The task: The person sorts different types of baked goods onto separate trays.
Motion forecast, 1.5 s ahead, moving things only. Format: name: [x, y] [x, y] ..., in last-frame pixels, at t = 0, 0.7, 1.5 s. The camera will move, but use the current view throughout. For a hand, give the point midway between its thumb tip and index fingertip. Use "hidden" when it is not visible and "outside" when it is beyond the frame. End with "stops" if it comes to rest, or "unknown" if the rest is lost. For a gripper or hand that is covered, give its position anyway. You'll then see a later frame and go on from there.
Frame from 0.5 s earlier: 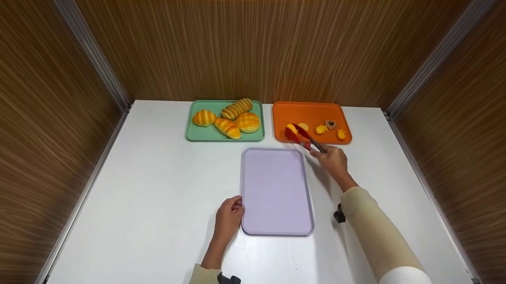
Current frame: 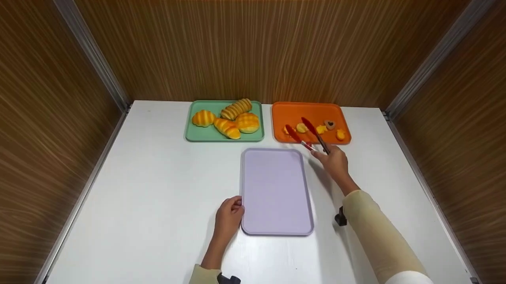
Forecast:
red-tipped metal tongs: [309, 137] [327, 151] [339, 174]
right hand: [320, 148] [337, 163] [347, 187]

